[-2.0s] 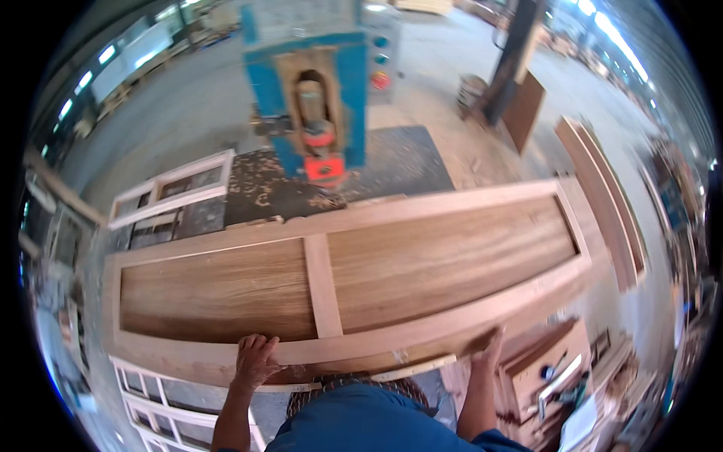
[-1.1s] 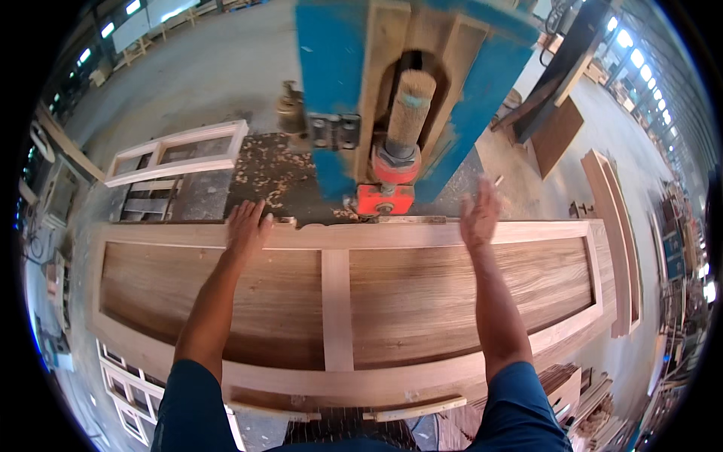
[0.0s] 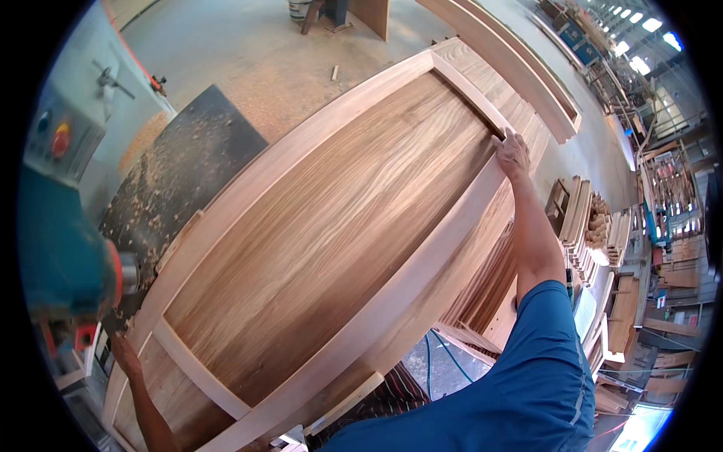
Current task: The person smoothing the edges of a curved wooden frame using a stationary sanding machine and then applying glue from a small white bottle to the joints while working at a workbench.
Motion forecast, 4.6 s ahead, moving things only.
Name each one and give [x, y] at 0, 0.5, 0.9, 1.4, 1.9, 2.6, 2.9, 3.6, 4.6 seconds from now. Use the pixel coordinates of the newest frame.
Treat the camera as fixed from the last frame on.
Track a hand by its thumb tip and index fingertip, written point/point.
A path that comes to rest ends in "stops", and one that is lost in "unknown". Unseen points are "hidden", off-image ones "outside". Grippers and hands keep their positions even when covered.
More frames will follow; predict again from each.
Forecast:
long wooden frame with crossbar: [198, 371] [202, 362] [239, 372] [219, 361] [224, 356] [234, 352] [230, 355] [241, 351] [244, 346]
large wooden jig board with stop blocks: [232, 345] [233, 338] [261, 351] [236, 345] [238, 344] [247, 339] [245, 342] [258, 336] [262, 330]
left hand: [122, 335]/[118, 330] [128, 341]/[122, 335] [152, 352]/[142, 346] [134, 327]/[137, 330] [137, 324]/[137, 328] [143, 321]/[144, 329] [142, 324]/[144, 331] [159, 338]/[146, 321] [160, 323]/[154, 317]
right hand: [495, 139]/[506, 126] [511, 120]/[511, 113] [273, 131]/[260, 103] [205, 225]/[219, 214] [211, 213]/[224, 207] [226, 205]/[241, 200] [218, 208]/[237, 205] [224, 199]/[239, 197] [219, 197]/[234, 195]

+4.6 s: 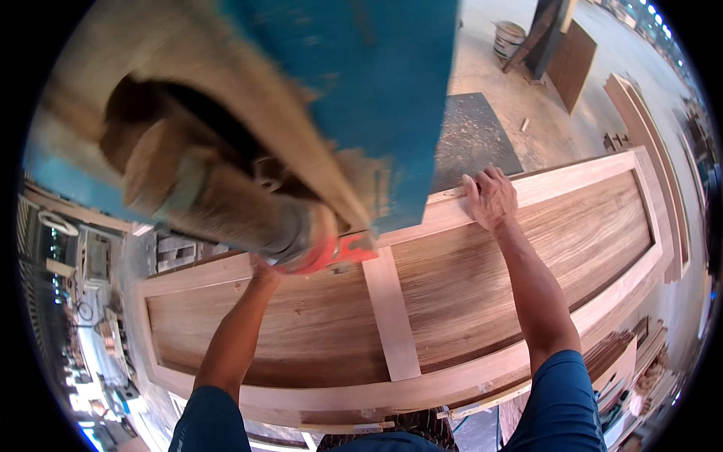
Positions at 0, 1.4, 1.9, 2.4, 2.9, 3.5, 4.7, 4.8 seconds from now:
long wooden frame with crossbar: [391, 314] [380, 310] [373, 310] [367, 313] [358, 316] [357, 318] [359, 315] [362, 312]
large wooden jig board with stop blocks: [420, 310] [409, 306] [402, 306] [397, 308] [388, 310] [388, 312] [389, 308] [391, 306]
left hand: [293, 244]/[290, 236] [277, 243]/[274, 234] [276, 239]/[274, 229] [270, 235]/[268, 222] [259, 241]/[256, 235] [257, 239]/[256, 236] [259, 230]/[257, 237] [264, 228]/[262, 236]
right hand: [469, 179]/[476, 186] [473, 175]/[478, 185] [467, 178]/[473, 185] [460, 178]/[465, 187] [449, 181]/[454, 189] [446, 182]/[453, 191] [450, 177]/[456, 185] [451, 176]/[457, 183]

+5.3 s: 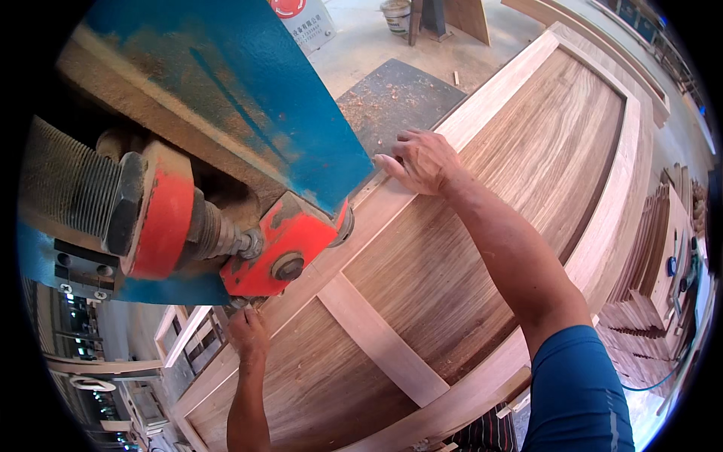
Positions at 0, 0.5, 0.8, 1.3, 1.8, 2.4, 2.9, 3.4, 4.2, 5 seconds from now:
long wooden frame with crossbar: [381, 340] [384, 340] [387, 341] [389, 340] [391, 338] stops
left hand: [250, 307]/[253, 317] [249, 308]/[252, 315] [249, 311]/[248, 314] [254, 309]/[258, 316] [257, 314]/[259, 316] [254, 315]/[253, 313] [257, 312]/[251, 307] [257, 313]/[254, 309] [260, 317]/[253, 315] [250, 309]/[248, 302]
right hand: [383, 158]/[402, 164] [386, 154]/[402, 157] [386, 156]/[401, 159] [388, 155]/[404, 158] [389, 154]/[404, 156] [387, 152]/[404, 152] [388, 152]/[407, 154] [388, 152]/[404, 150] stops

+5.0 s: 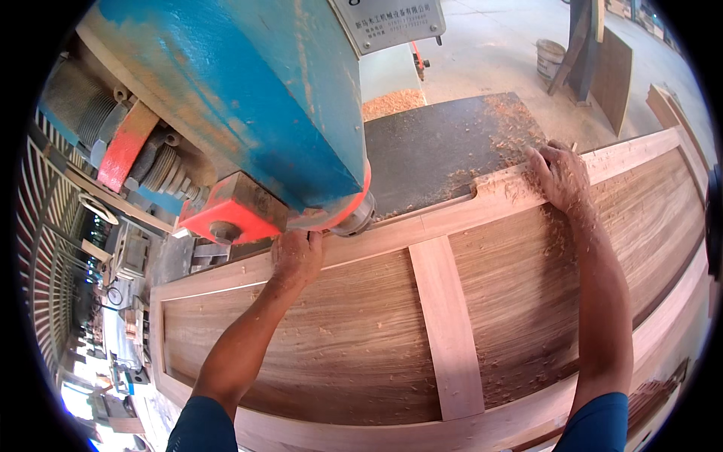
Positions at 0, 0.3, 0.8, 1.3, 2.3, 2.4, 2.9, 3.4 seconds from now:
long wooden frame with crossbar: [448, 328] [446, 327] [446, 329] [451, 329] [440, 326] [441, 327] [432, 313] [427, 303]
large wooden jig board with stop blocks: [482, 321] [480, 321] [480, 324] [484, 324] [475, 321] [476, 323] [467, 312] [462, 303]
left hand: [317, 225]/[316, 221] [319, 223]/[318, 218] [326, 233]/[319, 230] [325, 238]/[322, 227] [328, 239]/[326, 230] [331, 236]/[328, 228] [337, 216]/[333, 212] [333, 198]/[326, 204]
right hand: [532, 151]/[540, 159] [533, 153]/[540, 161] [535, 156]/[542, 161] [538, 156]/[545, 166] [533, 160]/[543, 170] [535, 161]/[545, 172] [540, 162]/[549, 175] [540, 162]/[545, 164]

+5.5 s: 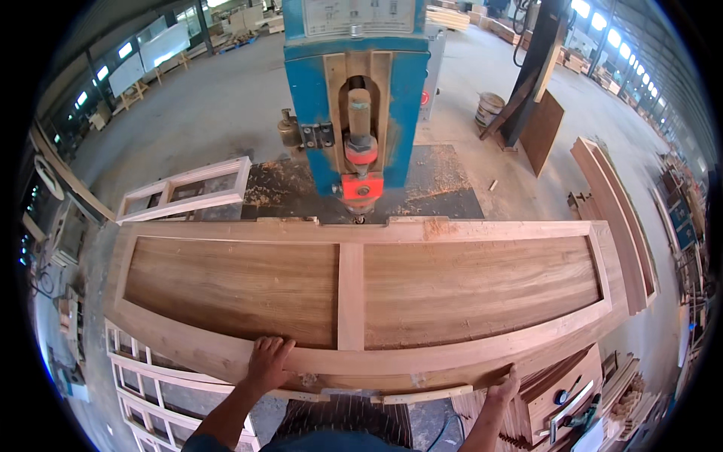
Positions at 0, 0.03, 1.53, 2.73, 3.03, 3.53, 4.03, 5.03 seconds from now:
long wooden frame with crossbar: [351, 296] [349, 294] [347, 297] [355, 306] [354, 304] [360, 300] [366, 303] [347, 353]
large wooden jig board with stop blocks: [375, 299] [373, 298] [373, 303] [365, 310] stops
left hand: [300, 373]/[293, 343] [300, 373]/[292, 343] [296, 361]/[285, 340] [310, 256]/[294, 219] [310, 258]/[297, 219] [314, 253]/[300, 216] [329, 266]/[317, 258] [352, 339]/[359, 346]
right hand: [517, 363]/[513, 358] [516, 361]/[512, 357] [515, 364]/[512, 366] [509, 371]/[510, 381] [503, 342]/[495, 356] [493, 334]/[512, 351] [527, 343]/[526, 338] [530, 386]/[525, 373]

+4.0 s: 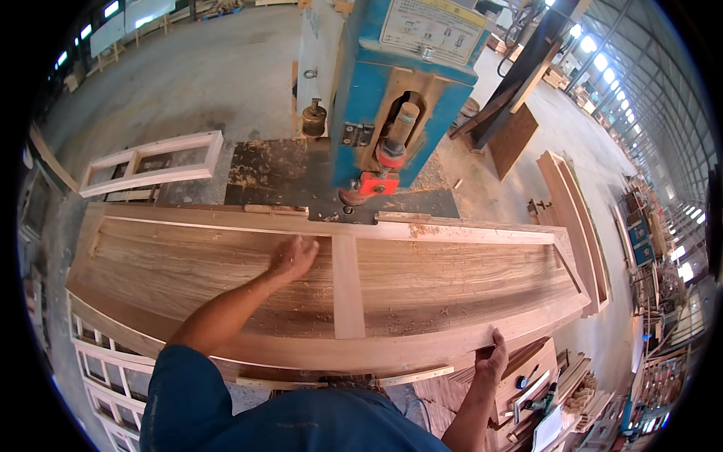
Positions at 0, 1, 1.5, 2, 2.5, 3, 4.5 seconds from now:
long wooden frame with crossbar: [347, 287] [341, 336] [316, 388] outside [303, 449] outside outside
left hand: [315, 251]/[302, 242] [352, 323]/[356, 329] [323, 397]/[329, 393] [275, 449]/[287, 446] outside outside outside
right hand: [496, 329]/[494, 326] [497, 367]/[493, 356] [480, 393]/[471, 379] [408, 403]/[408, 392] [409, 342]/[403, 331] [389, 401]/[376, 389] outside

